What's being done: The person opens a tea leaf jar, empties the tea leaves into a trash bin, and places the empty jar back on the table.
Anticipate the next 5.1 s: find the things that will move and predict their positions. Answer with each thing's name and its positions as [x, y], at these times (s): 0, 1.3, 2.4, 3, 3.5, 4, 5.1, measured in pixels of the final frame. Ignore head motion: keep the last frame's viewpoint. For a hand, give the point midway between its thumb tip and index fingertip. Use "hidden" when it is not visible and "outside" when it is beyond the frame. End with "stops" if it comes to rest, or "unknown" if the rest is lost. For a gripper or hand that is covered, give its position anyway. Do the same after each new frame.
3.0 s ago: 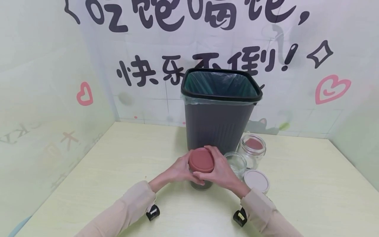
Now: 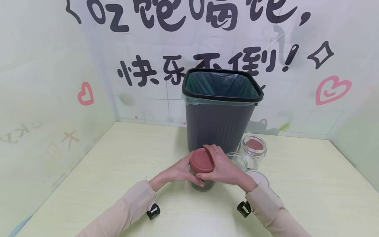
clear glass tea jar: [202, 177] [204, 171] [204, 172] [204, 170] [185, 155] [164, 119] [186, 58]
red round jar lid: [202, 161] [243, 183] [237, 197] [238, 197] stops
left hand: [199, 167] [199, 169] [198, 173] [198, 171] [180, 155] [161, 118] [177, 60]
right hand: [195, 160] [230, 183] [230, 198] [231, 193] [251, 145] [257, 97] [240, 91]

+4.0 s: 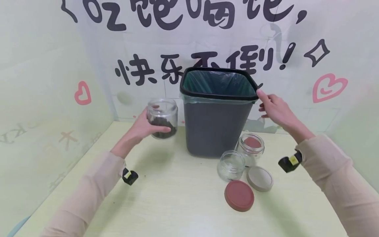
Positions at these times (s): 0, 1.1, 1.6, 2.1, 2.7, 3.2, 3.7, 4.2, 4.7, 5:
clear glass tea jar: [162, 118] [183, 56] [194, 60] [197, 62] [198, 59] [198, 59] [199, 60] [198, 58] [199, 61] [201, 64]
left hand: [159, 118] [175, 59] [186, 56] [192, 61] [195, 60] [199, 58] [200, 61] [199, 60] [199, 63] [196, 65]
right hand: [254, 96] [237, 90] stops

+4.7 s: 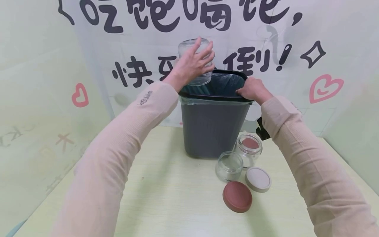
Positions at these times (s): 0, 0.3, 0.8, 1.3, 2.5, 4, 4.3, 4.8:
clear glass tea jar: [196, 63] [198, 66] [200, 71] [200, 74] [202, 69] [199, 69] [199, 61] [186, 55]
left hand: [196, 65] [193, 67] [196, 73] [201, 80] [198, 69] [197, 72] [195, 60] [179, 57]

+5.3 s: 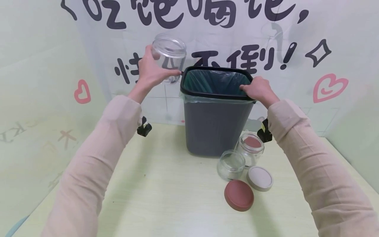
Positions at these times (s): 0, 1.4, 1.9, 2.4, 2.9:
clear glass tea jar: [169, 58] [183, 151] [194, 161] [201, 162] [205, 161]
left hand: [164, 59] [178, 149] [190, 160] [194, 163] [196, 163]
right hand: [240, 88] [244, 85] [243, 85] [243, 85] [246, 80]

